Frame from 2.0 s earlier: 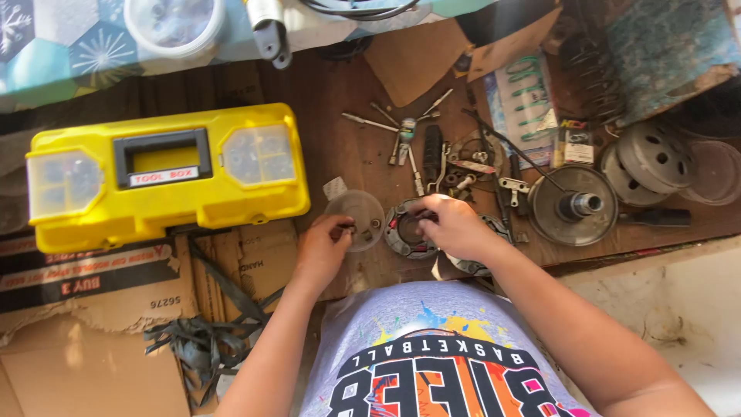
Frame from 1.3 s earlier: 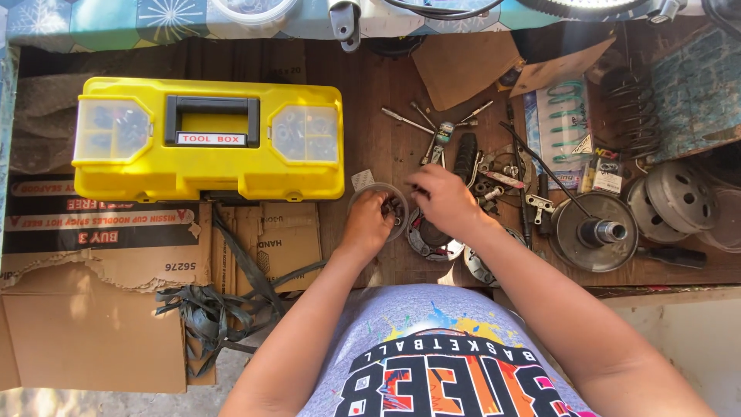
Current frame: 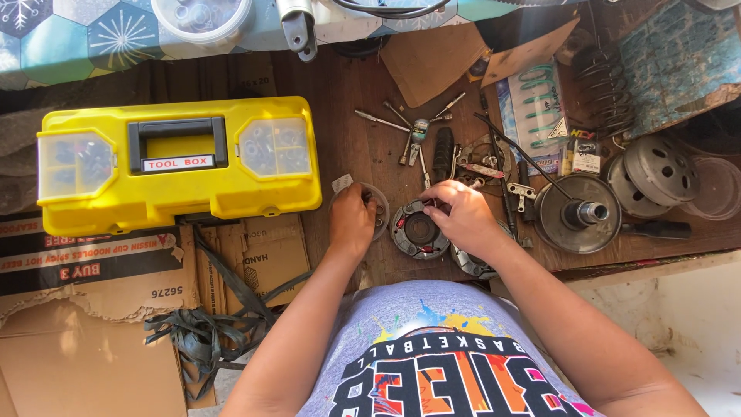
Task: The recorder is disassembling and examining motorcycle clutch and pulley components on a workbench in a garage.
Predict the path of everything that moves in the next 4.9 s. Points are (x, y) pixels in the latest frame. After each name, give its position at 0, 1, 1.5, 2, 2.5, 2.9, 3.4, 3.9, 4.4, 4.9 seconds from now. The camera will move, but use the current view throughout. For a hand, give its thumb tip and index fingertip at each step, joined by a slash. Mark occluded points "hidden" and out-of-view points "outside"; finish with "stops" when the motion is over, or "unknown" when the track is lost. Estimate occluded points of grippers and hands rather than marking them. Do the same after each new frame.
gray roller weight: hidden hidden hidden hidden hidden hidden hidden (368, 225) (383, 219) (368, 222)
left hand: (371, 201)/(362, 195) (359, 220)/(367, 199) (377, 232)/(375, 214) (387, 228)/(386, 214) (378, 218)/(383, 213) (371, 235)/(369, 223) (369, 236)/(367, 222) (366, 227)/(368, 212) (377, 225)/(383, 206) (370, 223)/(364, 204)
right hand: (427, 211)/(425, 200) (388, 201)/(380, 193) (497, 208)/(494, 198) (493, 210)/(490, 200) (482, 207)/(478, 197) (487, 206)/(484, 195) (465, 223)/(467, 200) (479, 219)/(478, 199) (476, 213)/(474, 196) (477, 211)/(473, 196)

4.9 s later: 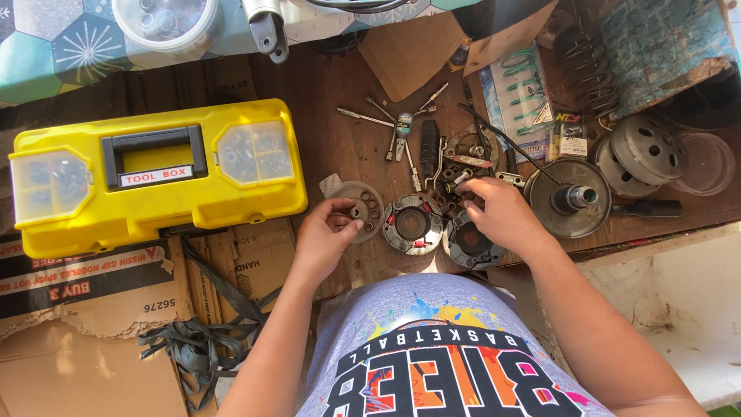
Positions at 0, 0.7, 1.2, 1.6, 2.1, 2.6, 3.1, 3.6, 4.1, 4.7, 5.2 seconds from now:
gray roller weight: hidden hidden hidden hidden hidden (443, 197) (408, 217) (362, 226) (338, 211) hidden hidden
gray roller weight: hidden hidden hidden hidden hidden (458, 202) (436, 226) (425, 221) (356, 206) hidden hidden
left hand: (360, 224)/(353, 206) (365, 235)/(355, 218) (368, 242)/(360, 209) (341, 237)/(361, 221) (416, 254)/(428, 189) (445, 230)/(441, 187) (412, 236)/(416, 204) (369, 240)/(365, 220) (339, 218)/(334, 201) stops
right hand: (466, 205)/(462, 190) (466, 206)/(462, 192) (473, 197)/(467, 172) (461, 187)/(459, 165) (447, 217)/(444, 198) (474, 203)/(456, 191) (450, 230)/(435, 206) (440, 217)/(422, 210) (363, 213)/(350, 199) (358, 216)/(355, 206) (360, 214)/(353, 210)

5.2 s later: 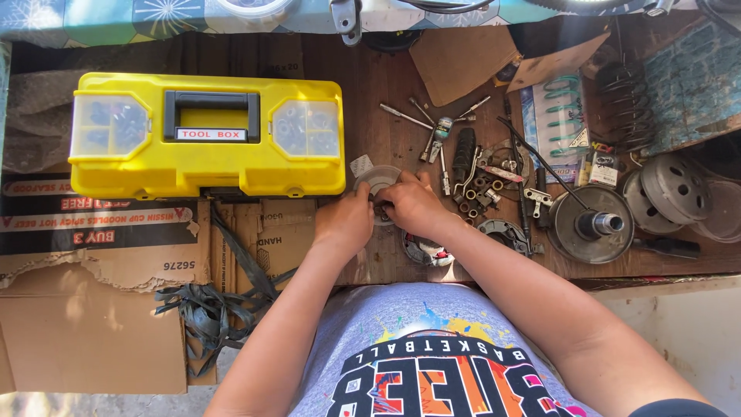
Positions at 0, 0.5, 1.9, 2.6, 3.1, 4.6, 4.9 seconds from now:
left hand: (370, 206)/(364, 197) (371, 212)/(377, 199) (376, 207)/(381, 201) (453, 206)/(466, 195) (462, 205)/(461, 197) (477, 197)/(481, 177) (474, 202)/(475, 181)
right hand: (389, 210)/(382, 205) (404, 204)/(390, 193) (507, 203)/(501, 190) (520, 189)/(518, 171) (501, 198)/(507, 177) (527, 191)/(530, 174) (516, 200)/(516, 181)

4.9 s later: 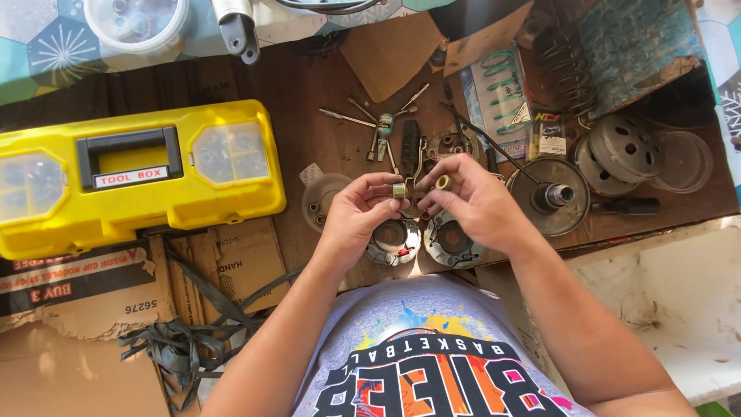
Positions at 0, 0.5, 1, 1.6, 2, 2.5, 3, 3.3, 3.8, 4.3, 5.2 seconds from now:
brass-cored roller weight: (399, 191) (391, 206) (392, 216) (384, 213) (388, 215) (384, 231) (372, 237) (372, 242) (373, 244) (379, 236) (362, 237)
brass-cored roller weight: (443, 183) (411, 208) (418, 211) (431, 206) (427, 203) (411, 223) (413, 230) (411, 236) (411, 237) (423, 212) (391, 236)
left hand: (396, 201)/(397, 179) (380, 212)/(392, 188) (380, 223)/(390, 200) (369, 217)/(389, 192) (372, 219)/(389, 196) (404, 235)/(409, 221) (409, 240)/(411, 228) (401, 238)/(416, 235) (406, 245)/(413, 234) (363, 230)/(402, 205) (348, 219)/(388, 202)
right hand: (434, 193)/(431, 173) (415, 221)/(414, 195) (423, 223)/(416, 197) (450, 206)/(432, 185) (450, 206)/(434, 187) (416, 243)/(419, 214) (415, 243)/(417, 214) (413, 254)/(413, 220) (426, 248)/(416, 223) (433, 228)/(428, 205) (406, 249)/(401, 241)

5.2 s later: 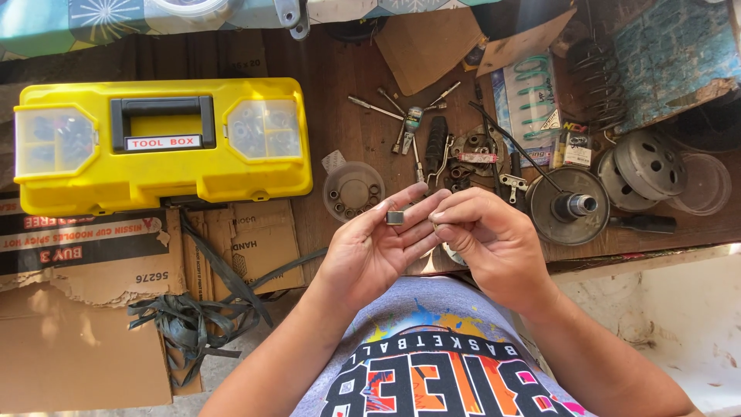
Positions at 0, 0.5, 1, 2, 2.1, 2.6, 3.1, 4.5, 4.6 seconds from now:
brass-cored roller weight: (421, 221) (403, 231) (352, 186) hidden hidden hidden hidden hidden hidden
dark roller weight: hidden hidden hidden hidden hidden hidden (391, 192) (405, 212) (403, 211)
left hand: (383, 198)/(425, 185) (379, 220)/(402, 223) (338, 224)/(330, 210) (346, 226)/(345, 220) (377, 220)/(377, 210) (430, 200)/(426, 205) (403, 192)/(405, 186) (397, 210)/(410, 199) (394, 210)/(406, 197)
right hand: (442, 233)/(438, 225) (397, 243)/(391, 220) (353, 194)/(353, 179) (473, 193)/(472, 180) (474, 196)/(470, 183) (442, 210)/(446, 205) (512, 176)/(502, 160) (440, 219)/(424, 213) (436, 210)/(428, 210)

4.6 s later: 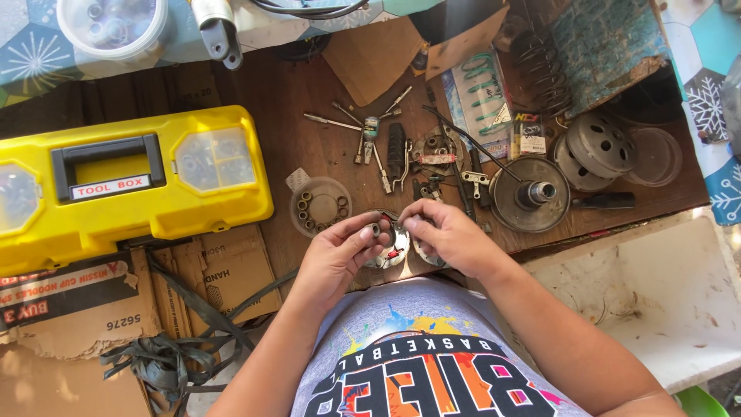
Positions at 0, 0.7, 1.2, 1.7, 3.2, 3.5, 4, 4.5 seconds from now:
dark roller weight: (375, 229) (350, 226) (326, 227) (332, 247) hidden hidden hidden hidden
gray roller weight: hidden (433, 141) (416, 158) (334, 245) (330, 226) hidden hidden hidden
left hand: (366, 230)/(377, 215) (340, 234)/(356, 203) (317, 248)/(326, 205) (325, 253)/(334, 225) (324, 239)/(339, 236) (330, 240)/(337, 245) (332, 240)/(330, 240) (331, 239)/(328, 236)
right hand: (408, 224)/(401, 224) (432, 141)/(439, 135) (404, 169)/(408, 150) (342, 258)/(331, 239) (337, 237)/(331, 220) (335, 203)/(336, 194) (352, 195)/(354, 196) (331, 200)/(325, 188)

